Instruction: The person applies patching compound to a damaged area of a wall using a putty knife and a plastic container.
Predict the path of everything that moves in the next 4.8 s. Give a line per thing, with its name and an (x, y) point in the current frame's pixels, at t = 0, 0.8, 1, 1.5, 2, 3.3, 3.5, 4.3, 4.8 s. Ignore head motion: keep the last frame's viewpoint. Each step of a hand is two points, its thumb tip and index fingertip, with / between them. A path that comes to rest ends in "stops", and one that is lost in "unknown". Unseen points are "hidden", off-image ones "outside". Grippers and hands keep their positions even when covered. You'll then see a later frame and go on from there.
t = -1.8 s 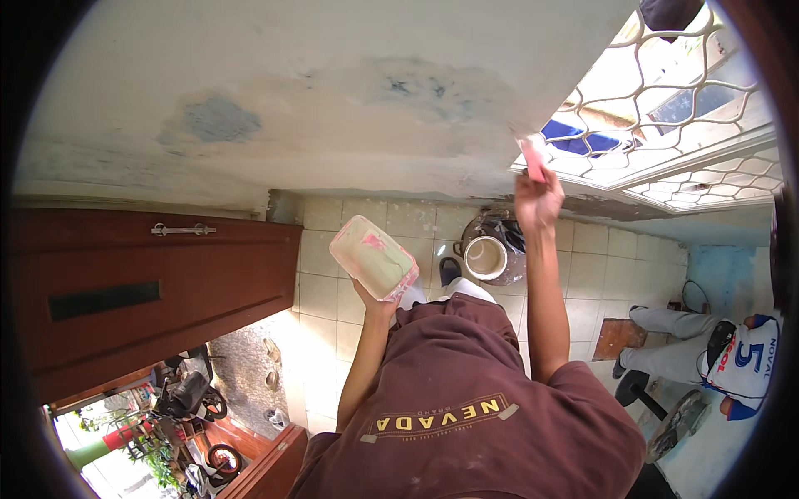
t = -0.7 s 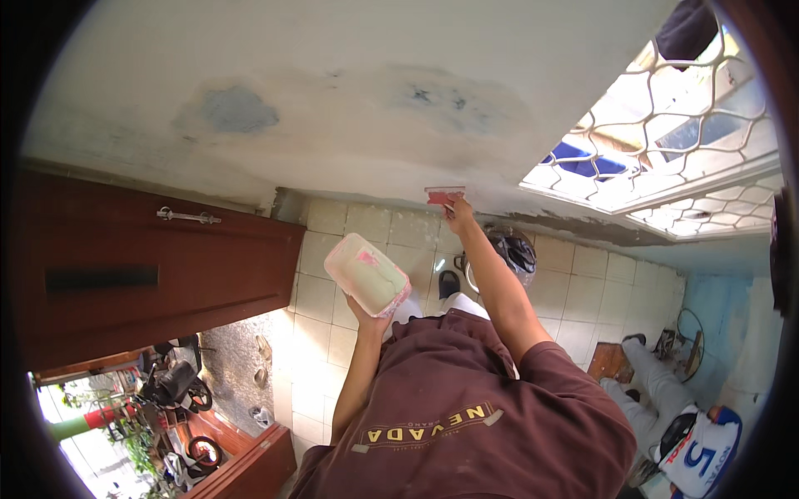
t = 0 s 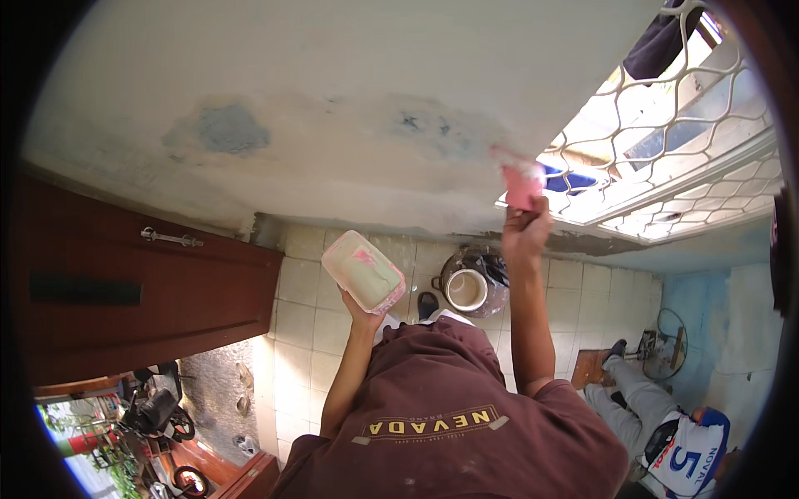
pink plastic container of putty: (363, 272) (370, 285) (364, 288) (381, 260) (338, 260) (252, 273) (239, 286) (245, 273) (249, 269)
red putty knife: (519, 178) (490, 204) (466, 226) (551, 112) (442, 140) (250, 275) (228, 285) (233, 263) (238, 250)
left hand: (343, 274)/(364, 258) (348, 284)/(368, 269) (343, 287)/(363, 272) (359, 259)/(382, 245) (312, 257)/(340, 242) (226, 265)/(251, 248) (217, 274)/(240, 256) (223, 266)/(246, 248) (224, 265)/(247, 247)
right hand: (534, 192)/(528, 185) (506, 212)/(499, 211) (479, 213)/(469, 214) (578, 135)/(562, 137) (446, 128)/(443, 146) (255, 264)/(265, 274) (229, 279)/(239, 277) (231, 260)/(239, 258) (233, 247)/(246, 249)

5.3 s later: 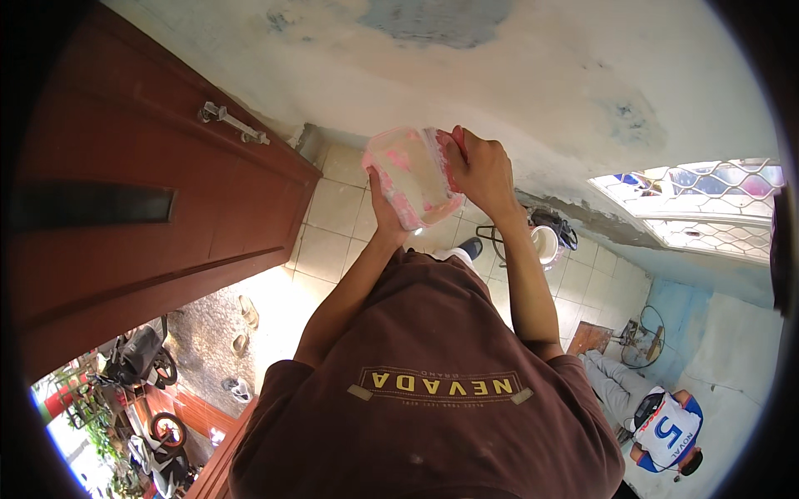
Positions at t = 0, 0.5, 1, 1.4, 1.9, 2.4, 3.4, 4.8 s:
pink plastic container of putty: (412, 177) (412, 184) (408, 189) (414, 192) (418, 197) (468, 186) (520, 227) (526, 226)
red putty knife: (446, 156) (443, 159) (429, 174) (421, 184) (492, 200) (541, 197) (589, 163) (602, 155)
left hand: (370, 167)/(409, 149) (371, 175)/(405, 153) (369, 180)/(408, 158) (373, 181)/(413, 163) (382, 181)/(421, 169) (443, 170)/(475, 165) (509, 219)/(523, 212) (514, 218)/(528, 211)
right hand: (448, 144)/(454, 150) (442, 157)/(449, 156) (433, 166)/(441, 170) (425, 181)/(432, 184) (492, 185)/(474, 187) (555, 188)/(545, 180) (598, 165)/(594, 160) (611, 159)/(608, 155)

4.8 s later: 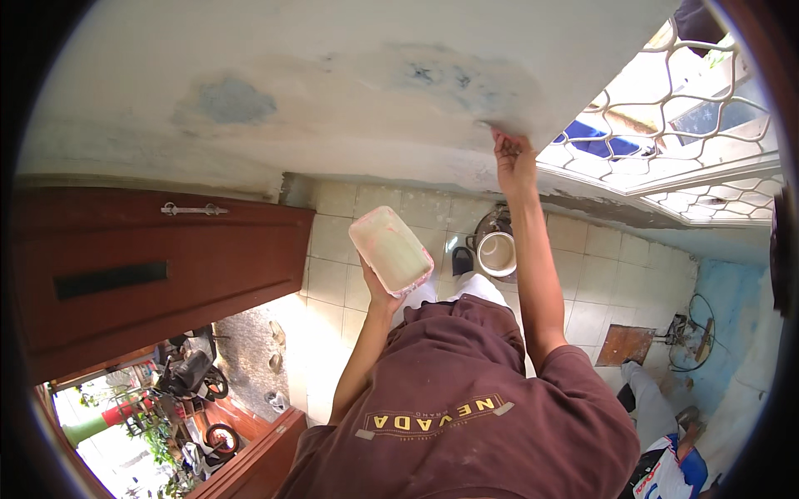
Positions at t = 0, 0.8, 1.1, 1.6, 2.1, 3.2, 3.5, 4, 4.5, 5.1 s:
pink plastic container of putty: (391, 251) (374, 253) (371, 237) (337, 242) (326, 221) (356, 222) (368, 240) (402, 227) (383, 247) (394, 244)
red putty knife: (498, 133) (478, 114) (499, 128) (461, 150) (443, 138) (498, 187) (501, 180) (543, 117) (487, 154) (478, 172)
left hand: (367, 246)/(395, 233) (352, 250)/(379, 238) (345, 235)/(374, 223) (307, 238)/(339, 226) (299, 217)/(327, 204) (334, 220)/(361, 210) (347, 239)/(375, 229) (379, 225)/(405, 215) (362, 246)/(387, 235) (373, 241)/(398, 230)
right hand: (516, 134)/(509, 131) (497, 116)/(488, 114) (510, 144)/(505, 137) (470, 145)/(464, 145) (458, 147)/(457, 138) (513, 182)/(504, 185) (512, 179)/(505, 179) (570, 136)/(560, 130) (499, 152)/(491, 150) (496, 167)/(489, 167)

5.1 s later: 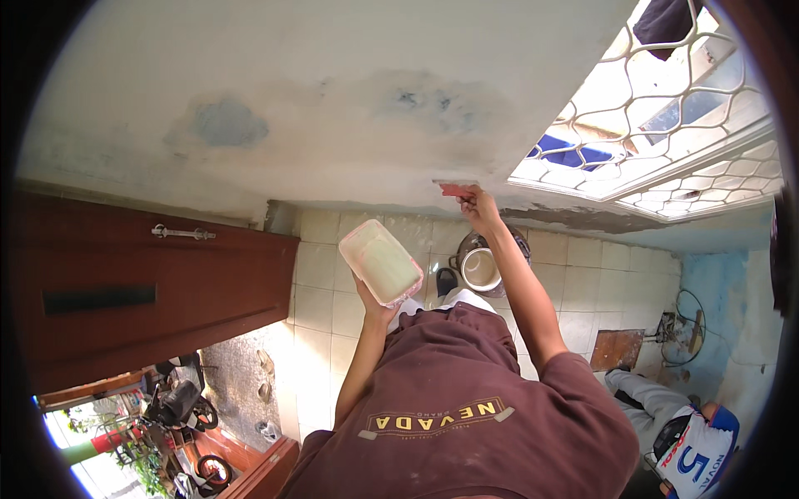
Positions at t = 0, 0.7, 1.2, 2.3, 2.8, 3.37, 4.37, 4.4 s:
pink plastic container of putty: (381, 262) (367, 253) (332, 249) (320, 240) (318, 242) (327, 238) (380, 236) (382, 237)
red putty knife: (456, 191) (489, 123) (436, 108) (426, 144) (429, 167) (449, 140) (481, 134) (486, 121)
left hand: (361, 260)/(384, 248) (343, 251)/(371, 237) (311, 249)/(339, 236) (298, 237)/(323, 224) (296, 238)/(323, 226) (306, 234)/(334, 224) (361, 231)/(387, 220) (362, 233)/(388, 222)
right hand: (472, 184)/(466, 185) (505, 133)/(507, 139) (463, 109)/(456, 108) (445, 140)/(441, 143) (445, 162)/(439, 162) (470, 143)/(471, 146) (502, 138)/(495, 137) (509, 126)/(501, 125)

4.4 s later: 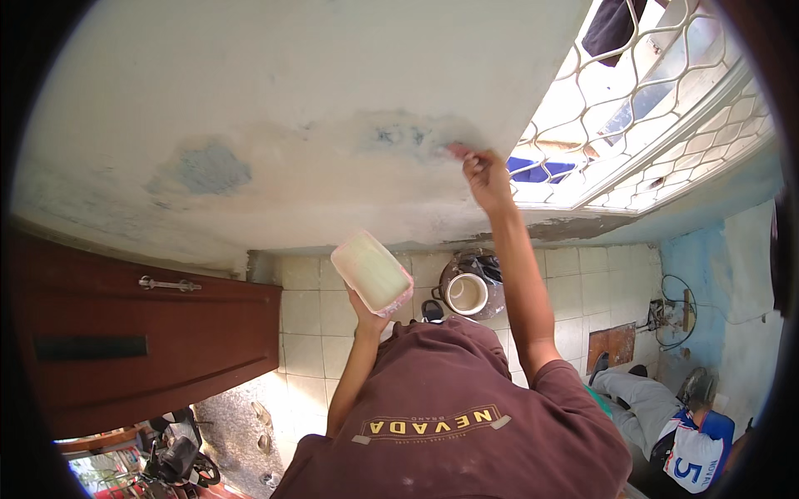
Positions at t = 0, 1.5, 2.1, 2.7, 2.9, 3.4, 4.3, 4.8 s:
pink plastic container of putty: (372, 272) (361, 302) (360, 303) (351, 286) (361, 280) (360, 297) (330, 284) (305, 274)
red putty knife: (459, 151) (445, 203) (432, 207) (497, 143) (466, 188) (427, 197) (326, 278) (303, 261)
left hand: (352, 270)/(376, 257) (339, 305)/(363, 291) (340, 305)/(361, 290) (331, 293)/(351, 274) (342, 285)/(364, 267) (338, 298)/(361, 282) (307, 277)/(333, 254) (278, 269)/(305, 246)
right hand: (481, 153)/(474, 153) (451, 201)/(446, 206) (448, 204)/(444, 206) (506, 149)/(496, 147) (483, 190)/(474, 188) (443, 191)/(433, 190) (332, 270)/(334, 262) (307, 261)/(311, 255)

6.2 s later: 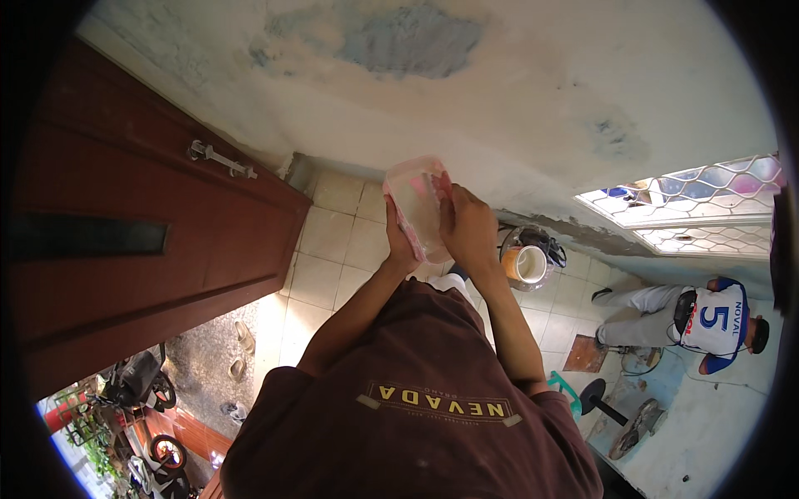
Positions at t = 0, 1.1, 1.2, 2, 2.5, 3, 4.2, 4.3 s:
pink plastic container of putty: (418, 208) (420, 216) (421, 218) (420, 218) (437, 200) (458, 202) (431, 184) (427, 184)
red putty knife: (442, 193) (446, 192) (440, 196) (468, 228) (556, 196) (557, 148) (577, 141) (545, 139)
left hand: (387, 196)/(424, 181) (387, 201)/(427, 187) (391, 202)/(429, 188) (396, 202)/(432, 191) (419, 200)/(446, 185) (440, 202)/(464, 187) (405, 181)/(437, 170) (404, 179)/(436, 170)
right hand: (446, 203)/(449, 203) (447, 203)/(452, 205) (443, 209)/(449, 210) (486, 224)/(478, 220) (568, 204)/(565, 197) (574, 150)/(566, 144) (593, 144)/(584, 136) (567, 145)/(558, 140)

